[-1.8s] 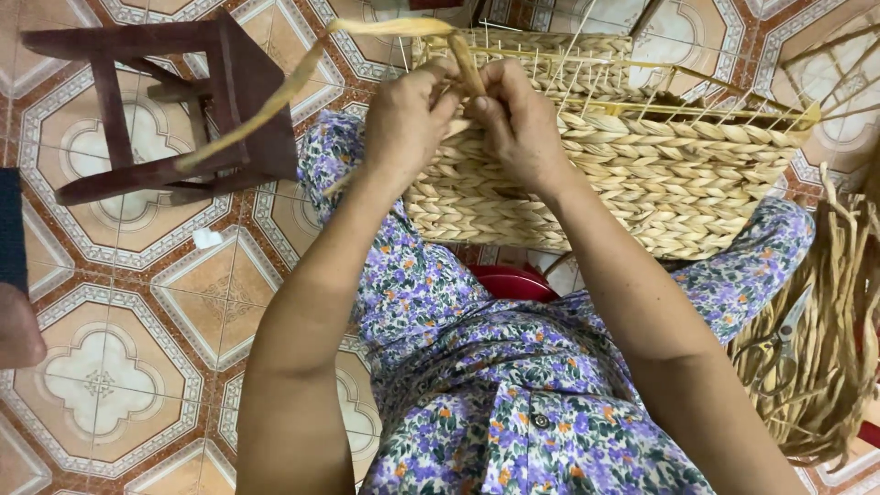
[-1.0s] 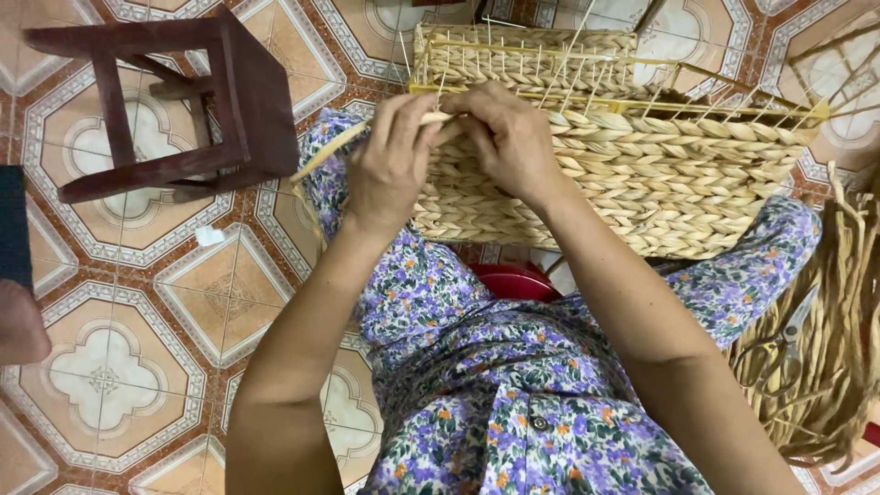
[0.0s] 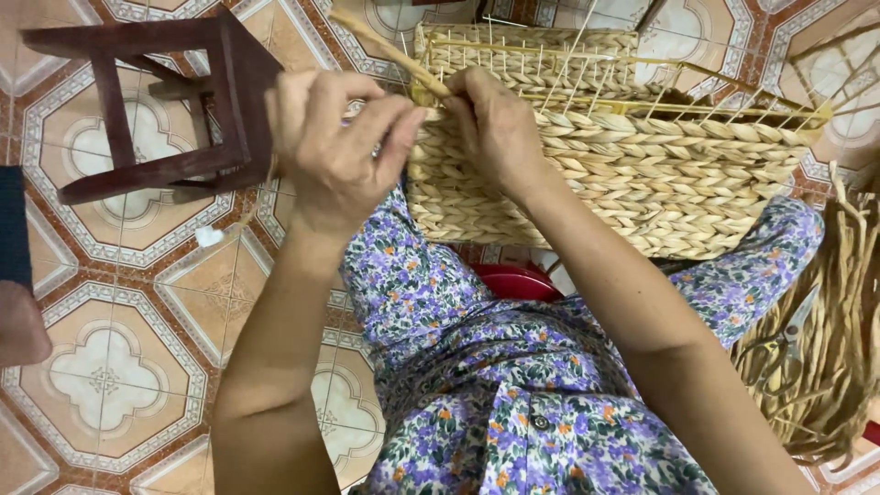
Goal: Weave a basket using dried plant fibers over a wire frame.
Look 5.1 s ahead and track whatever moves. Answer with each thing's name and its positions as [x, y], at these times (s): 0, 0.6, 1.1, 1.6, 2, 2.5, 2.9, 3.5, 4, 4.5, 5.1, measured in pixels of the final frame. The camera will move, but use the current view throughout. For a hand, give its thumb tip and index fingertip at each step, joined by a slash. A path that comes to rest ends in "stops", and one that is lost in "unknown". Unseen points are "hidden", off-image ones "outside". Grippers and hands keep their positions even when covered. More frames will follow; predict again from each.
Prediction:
woven basket with yellow wire frame: [605, 158] [608, 156] [605, 152] [604, 157] [604, 154] [604, 153] [604, 153] [598, 151] [587, 154] stops
long dried fiber strand: [272, 165] [334, 180] [393, 113] [392, 110] [390, 42] [323, 41] [375, 149] [522, 154] [379, 79] [334, 71] [358, 95]
short dried fiber strand: [389, 51] [384, 93] [410, 143] [410, 132] [410, 123] [392, 161] [402, 152] stops
left hand: [428, 110]/[406, 98] [447, 132]/[444, 127] [386, 116]/[378, 99] [385, 123]/[382, 105] [410, 132]/[394, 115] [409, 103]/[418, 99] [413, 95]/[423, 80] [403, 84]/[405, 86] [354, 67]/[358, 70] [280, 67]/[296, 69] [312, 64]/[307, 54]
right hand: [451, 97]/[458, 91] [452, 96]/[449, 97] [445, 101]/[449, 100] [423, 122]/[423, 97] [430, 98]/[436, 84] [455, 136]/[437, 96] [430, 135]/[438, 107] [658, 163]/[648, 155] [663, 181]/[654, 174] [664, 183]/[655, 176] [658, 178]/[649, 174]

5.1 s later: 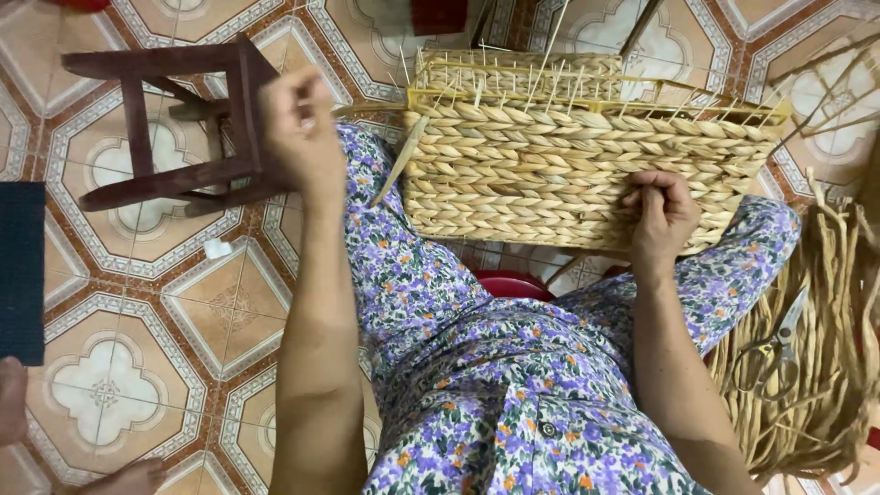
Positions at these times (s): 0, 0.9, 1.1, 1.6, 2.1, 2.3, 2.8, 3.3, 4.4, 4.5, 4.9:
woven basket with yellow wire frame: [584, 158] [573, 161] [573, 157] [580, 154] [592, 151] [546, 159] [590, 175] [607, 167] [631, 158] [630, 152] [651, 153]
long dried fiber strand: [360, 107] [387, 119] [349, 118] [490, 173] [647, 235] stops
short dried fiber strand: [400, 159] [400, 159] [406, 140] [403, 99] [383, 92] [477, 101] [753, 164] [705, 184] [736, 190] [729, 186] [731, 178]
left hand: [321, 83]/[317, 75] [401, 143]/[382, 134] [412, 162]/[392, 143] [405, 109]/[398, 103] [347, 63]/[354, 57] [368, 53]/[360, 42] [438, 110]/[423, 88] [462, 137]/[444, 113] [694, 197]/[680, 184] [684, 190]/[668, 179] [597, 160]/[603, 147]
right hand: [649, 184]/[640, 181] [432, 105]/[415, 60] [422, 95]/[402, 62] [420, 98]/[407, 84] [430, 105]/[430, 90] [539, 133]/[527, 116] [778, 190]/[781, 177] [732, 199]/[752, 181] [748, 184]/[762, 183] [740, 183]/[754, 181] [832, 257]/[833, 246]

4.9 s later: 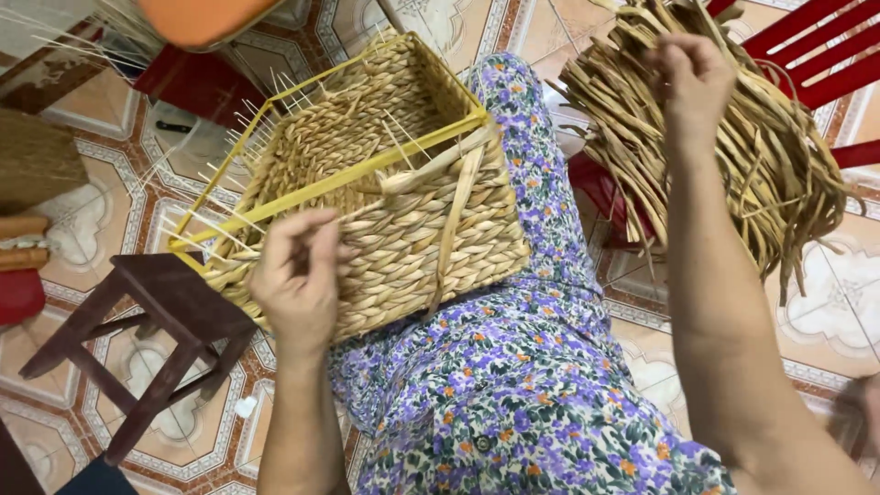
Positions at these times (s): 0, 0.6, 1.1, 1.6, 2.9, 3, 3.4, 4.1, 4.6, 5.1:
woven basket with yellow wire frame: [364, 193] [365, 195] [363, 195] [362, 192] [330, 222] [330, 222] [330, 222] [340, 217] stops
long dried fiber strand: [454, 220] [454, 220] [454, 220] [454, 220] [454, 220] [454, 220] [454, 220] [468, 229] [471, 234] [442, 188]
short dried fiber strand: [433, 165] [433, 165] [433, 165] [433, 165] [433, 165] [433, 165] [433, 165] [463, 152] [469, 151] [439, 168]
long curling dried fiber strand: hidden [735, 30] [709, 40] [732, 6] [281, 272] [268, 327] [120, 481] [281, 307] [278, 300] [232, 320]
left hand: [338, 229]/[333, 215] [296, 259]/[292, 251] [320, 257]/[316, 248] [314, 264]/[311, 254] [32, 334]/[46, 310] outside outside/[43, 487] [450, 171]/[441, 161] [460, 175]/[447, 163] [421, 217]/[419, 181]
right hand: [669, 56]/[660, 48] [742, 68]/[743, 68] [708, 69]/[712, 61] [732, 39]/[727, 35] unknown

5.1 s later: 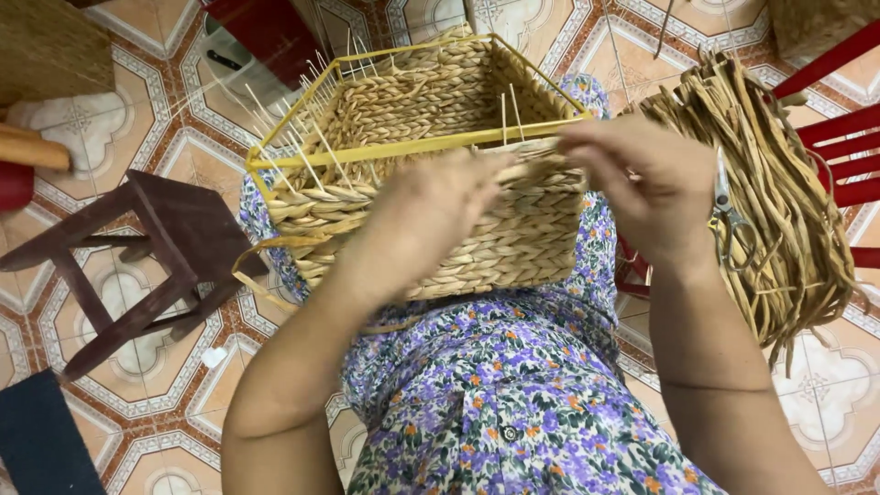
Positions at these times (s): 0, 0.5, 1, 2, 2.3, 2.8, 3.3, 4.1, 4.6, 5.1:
long dried fiber strand: [509, 172] [402, 33] [410, 164] [469, 166] [491, 167] [517, 199] [498, 190] [488, 179] [483, 173] [420, 60]
long curling dried fiber strand: [289, 242] [292, 246] [299, 249] [283, 208] [326, 137] [331, 244] [276, 219] [228, 248] [323, 164] [295, 254]
left hand: [494, 191]/[502, 155] [497, 150]/[510, 122] [531, 182]/[525, 160] [501, 216]/[466, 189] [480, 148]/[471, 102] [513, 197]/[515, 179] [454, 199]/[427, 159] [429, 179]/[411, 154] [473, 204]/[464, 203] [488, 148]/[471, 131]
right hand: [567, 140]/[562, 119] [542, 143]/[548, 133] [529, 141]/[526, 134] [511, 147]/[518, 129] [522, 145]/[527, 128] [516, 143]/[510, 135] [515, 134]/[516, 128] [489, 165]/[489, 140] [505, 149]/[499, 136] [497, 187]/[502, 142]

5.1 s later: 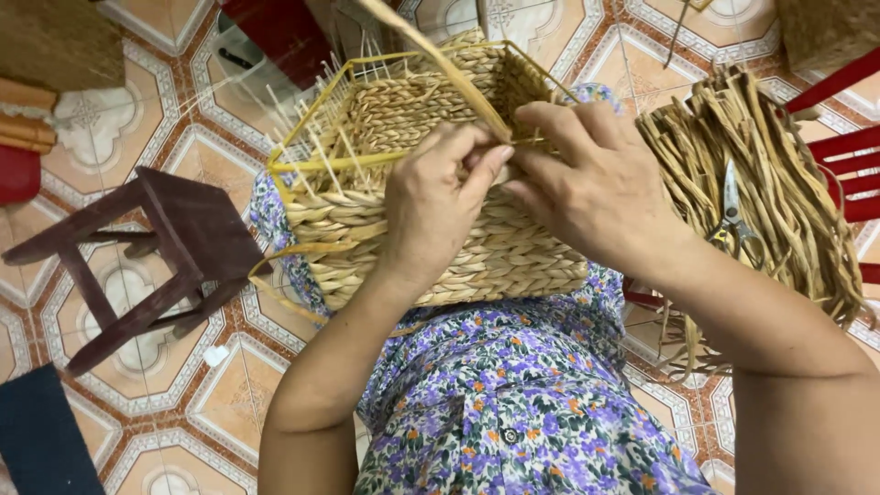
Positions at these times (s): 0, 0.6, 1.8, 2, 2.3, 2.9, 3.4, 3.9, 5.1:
long dried fiber strand: [443, 62] [434, 155] [481, 160] [476, 164] [369, 181] [512, 234] [707, 161] [506, 204] [523, 257]
long curling dried fiber strand: [309, 249] [321, 244] [307, 247] [305, 247] [371, 222] [371, 222] [293, 233] [323, 206] [481, 112]
left hand: [507, 151]/[490, 134] [522, 169]/[517, 149] [484, 184]/[456, 161] [483, 184]/[463, 167] [273, 207]/[290, 230] [491, 302]/[486, 281] [459, 175]/[461, 165] [487, 182]/[486, 149] [505, 199]/[498, 151]
right hand: [512, 191]/[520, 147] [517, 149]/[500, 149] [516, 134]/[503, 126] [499, 151]/[480, 147] [560, 83]/[549, 54] [514, 197]/[515, 152] [616, 161]/[609, 153] [534, 280]/[519, 264] [527, 99]/[529, 71]

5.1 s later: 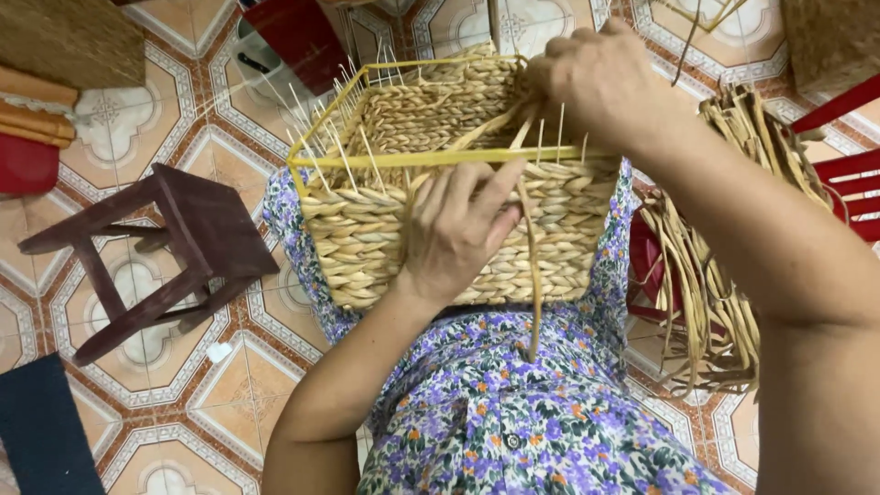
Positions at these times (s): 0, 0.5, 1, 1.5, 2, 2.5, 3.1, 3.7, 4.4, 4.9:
long dried fiber strand: [533, 268] [529, 265] [525, 268] [530, 274] [530, 274] [510, 268] [483, 300] [471, 272] [469, 256] [610, 206]
long curling dried fiber strand: [495, 124] [548, 90] [569, 58] [524, 81] [518, 97] [513, 94] [507, 98] [629, 98] [704, 234] [696, 189]
left hand: [517, 210]/[513, 163] [505, 198]/[515, 160] [511, 192]/[520, 155] [513, 191]/[526, 157] [514, 197]/[529, 165] [530, 190]/[522, 173] [501, 178]/[489, 177] [508, 176]/[506, 161] [508, 170]/[526, 155] [539, 165]/[537, 153]
right hand: [539, 113]/[542, 85] [540, 96]/[561, 75] [622, 14]/[621, 20] [570, 88]/[555, 92] [550, 149]/[537, 141] [546, 155]/[522, 138] [590, 61]/[579, 37] [713, 12]/[674, 33] outside [828, 302]/[825, 266]

